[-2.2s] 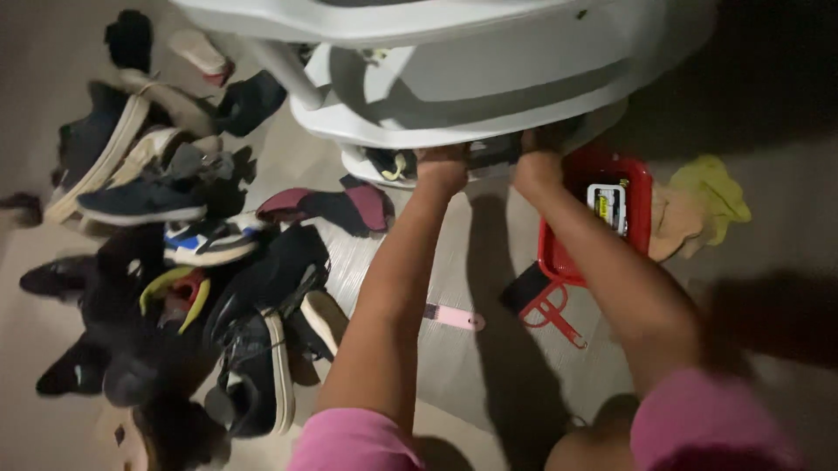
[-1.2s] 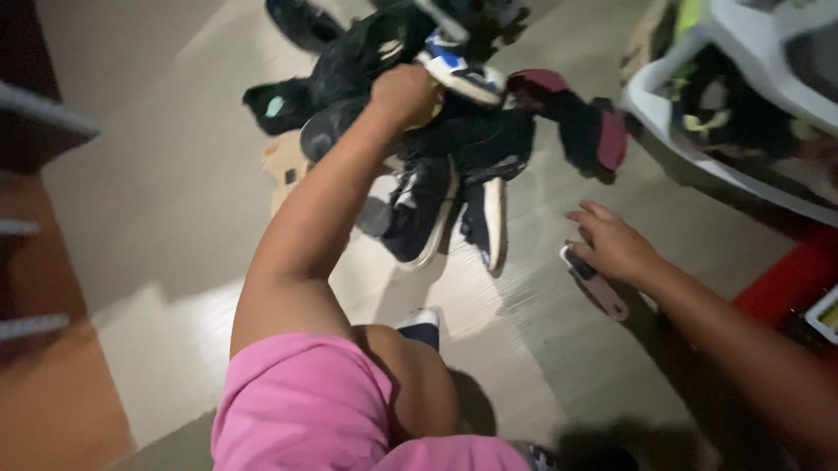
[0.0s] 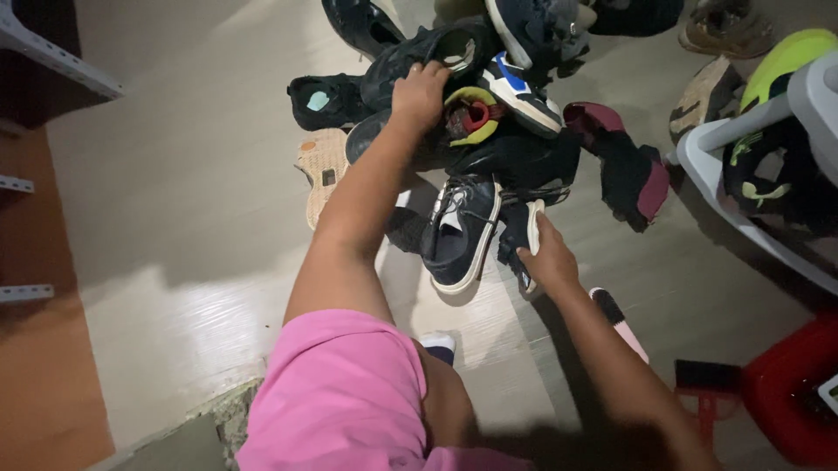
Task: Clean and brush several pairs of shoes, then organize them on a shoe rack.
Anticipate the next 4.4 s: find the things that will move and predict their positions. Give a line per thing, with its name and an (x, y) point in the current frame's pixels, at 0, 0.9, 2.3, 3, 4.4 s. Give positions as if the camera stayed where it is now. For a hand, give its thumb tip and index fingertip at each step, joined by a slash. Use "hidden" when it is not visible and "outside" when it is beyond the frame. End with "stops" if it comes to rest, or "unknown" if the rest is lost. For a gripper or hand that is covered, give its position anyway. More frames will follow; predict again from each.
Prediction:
black sneaker with mint insole label: (426, 62) (423, 56) (625, 226) (584, 253) (652, 299)
pink shoe brush: (618, 324) (618, 324) (618, 324) (599, 310) (727, 275)
left hand: (439, 86)/(448, 65) (406, 41)/(403, 22) (600, 243)/(589, 192) (594, 244)/(567, 232) (613, 324)/(635, 279)
right hand: (520, 252)/(542, 210) (542, 246)/(568, 212) (599, 278)/(618, 274) (607, 329)/(617, 313) (739, 299)/(729, 304)

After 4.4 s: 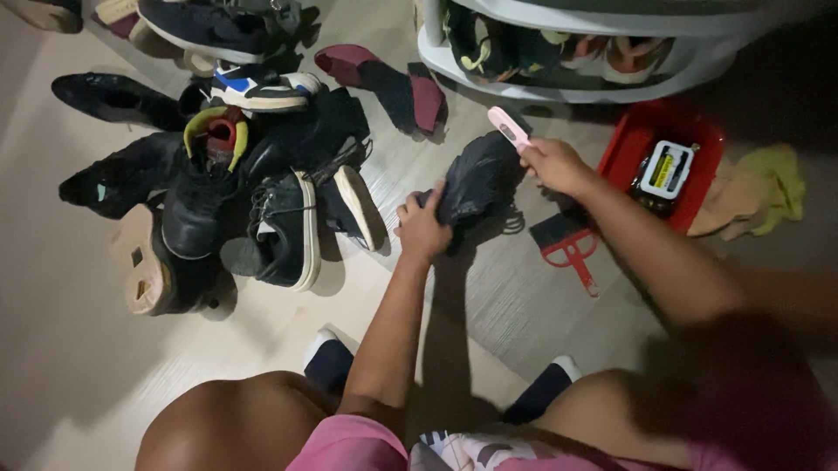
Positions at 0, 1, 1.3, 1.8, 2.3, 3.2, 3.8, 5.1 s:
black sneaker with mint insole label: (478, 186) (490, 178) (480, 186) (484, 181) (481, 182) (460, 169) (461, 167) (462, 111)
pink shoe brush: (512, 132) (480, 181) (519, 146) (553, 129) (530, 131) (499, 128) (486, 157) (456, 199)
left hand: (448, 227)/(442, 181) (450, 216)/(436, 180) (444, 212)/(430, 177) (439, 204)/(431, 172) (439, 200)/(430, 170) (448, 216)/(422, 179) (442, 216)/(418, 181) (431, 179)/(430, 163)
right hand: (520, 148)/(522, 155) (495, 193)/(507, 158) (514, 165)/(512, 130) (547, 153)/(556, 153) (535, 148)/(538, 130) (503, 156)/(507, 128) (506, 171)/(512, 155) (489, 220)/(484, 173)

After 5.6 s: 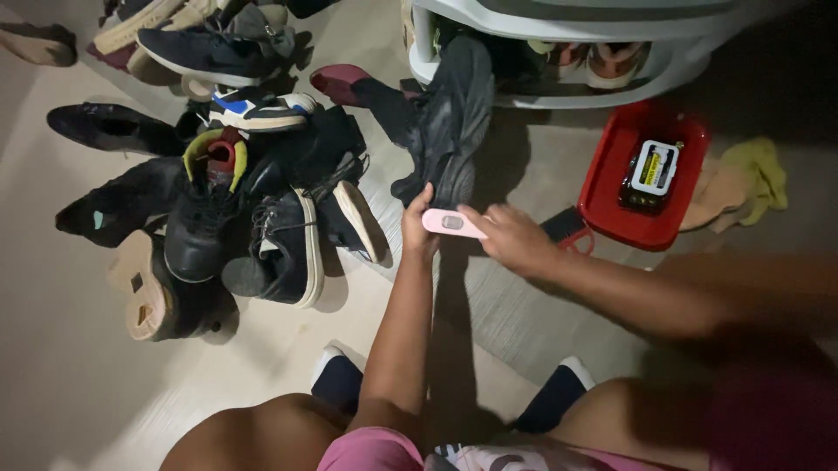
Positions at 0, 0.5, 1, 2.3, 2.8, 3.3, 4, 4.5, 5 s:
black sneaker with mint insole label: (449, 124) (433, 112) (445, 143) (433, 149) (433, 153) (461, 189) (458, 239) (504, 238) (599, 126)
pink shoe brush: (454, 224) (454, 211) (517, 112) (484, 215) (497, 187) (525, 137) (505, 225) (496, 267) (496, 267)
left hand: (428, 186)/(439, 179) (411, 182)/(426, 174) (409, 201)/(420, 191) (447, 180)/(435, 166) (436, 189)/(444, 175) (429, 224)/(451, 216) (413, 251)/(428, 238) (451, 230)/(488, 203) (468, 53)/outside
right hand: (487, 235)/(467, 198) (487, 229)/(467, 193) (525, 145)/(532, 91) (489, 237)/(518, 211) (501, 200)/(519, 194) (518, 160)/(534, 155) (525, 194)/(529, 197) (542, 227)/(519, 184) (645, 164)/(613, 157)

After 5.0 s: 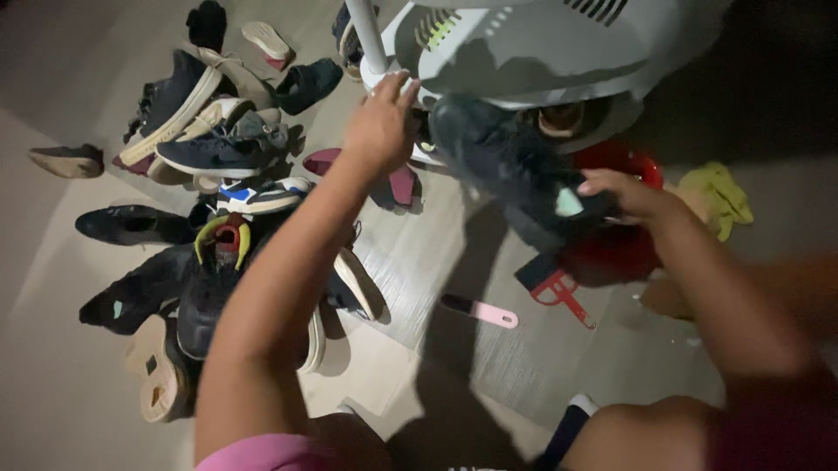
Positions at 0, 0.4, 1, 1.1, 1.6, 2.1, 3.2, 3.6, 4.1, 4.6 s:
black sneaker with mint insole label: (517, 170) (525, 96) (474, 49) (477, 45) (477, 70) stops
black sneaker with mint insole label: (135, 292) (135, 292) (135, 292) (135, 292) (135, 292) (135, 292) (79, 285) (159, 170) (402, 215) (409, 231)
left hand: (414, 124)/(417, 80) (424, 144)/(428, 100) (429, 157)/(431, 99) (427, 148)/(432, 96) (430, 131)/(434, 91) (252, 166)/(240, 150) (81, 301)/(60, 293) (148, 189)/(119, 177) (391, 240)/(392, 216) (445, 246)/(419, 250)
right hand: (584, 195)/(561, 192) (584, 99)/(572, 119) (496, 28)/(517, 36) (500, 24)/(505, 29) (446, 77)/(465, 50) (353, 222)/(343, 194) (274, 286)/(255, 268) (348, 211)/(335, 182) (423, 213)/(440, 188) (435, 234)/(443, 209)

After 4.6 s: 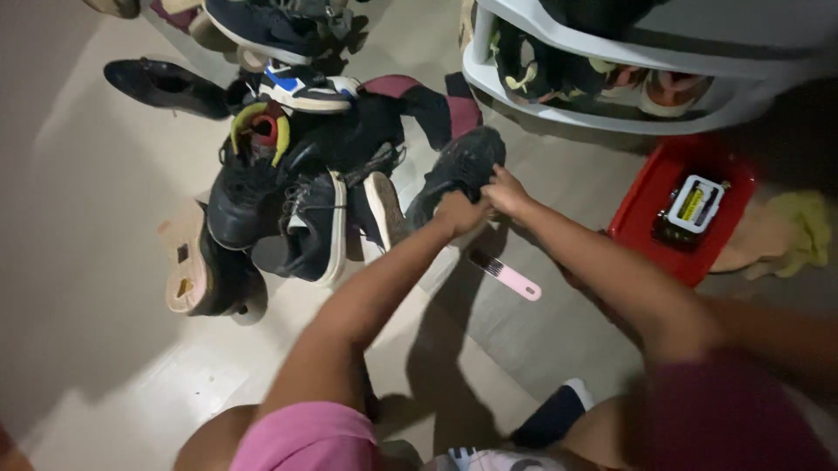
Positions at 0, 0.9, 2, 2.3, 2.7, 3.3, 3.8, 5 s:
black sneaker with mint insole label: (456, 177) (465, 176) (471, 183) (477, 189) (475, 195) (480, 196) (492, 195) (492, 167)
pink shoe brush: (505, 275) (492, 270) (531, 164) (538, 164) (528, 173) (572, 163) (577, 160) (529, 148)
left hand: (490, 203)/(460, 199) (441, 174)/(463, 166) (456, 172)/(483, 199) (463, 172)/(495, 192) (501, 203)/(505, 213) (513, 217)/(503, 226) (511, 216)/(506, 221) (448, 176)/(479, 161)
right hand: (483, 187)/(496, 162) (502, 292)/(509, 267) (544, 195)/(533, 147) (553, 203)/(546, 159) (544, 204)/(534, 166) (587, 196)/(580, 148) (590, 192)/(583, 140) (544, 186)/(530, 142)

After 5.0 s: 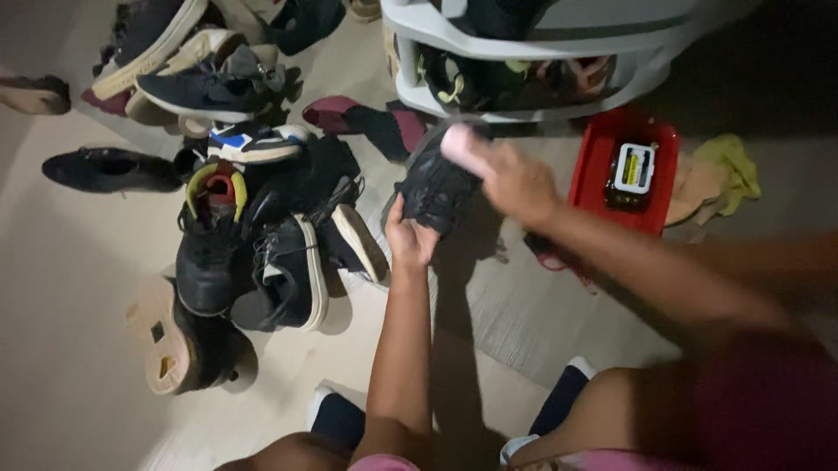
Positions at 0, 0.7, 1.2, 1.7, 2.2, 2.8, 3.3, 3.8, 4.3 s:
black sneaker with mint insole label: (439, 177) (442, 174) (444, 175) (441, 176) (443, 159) (488, 162) (467, 190) (460, 201) (422, 173)
pink shoe brush: (467, 152) (480, 207) (486, 192) (484, 167) (533, 112) (543, 75) (487, 155) (468, 161) (441, 167)
left hand: (400, 193)/(426, 174) (398, 198)/(418, 178) (398, 196)/(416, 180) (396, 194)/(421, 177) (395, 190)/(415, 169) (464, 195)/(461, 209) (460, 191)/(464, 185) (432, 191)/(442, 193) (399, 184)/(408, 178)
right hand: (490, 184)/(466, 147) (501, 218)/(501, 186) (506, 199)/(504, 179) (505, 186)/(509, 167) (506, 140)/(506, 132) (507, 110)/(507, 101) (490, 167)/(514, 162) (469, 168)/(495, 163) (443, 175)/(471, 173)

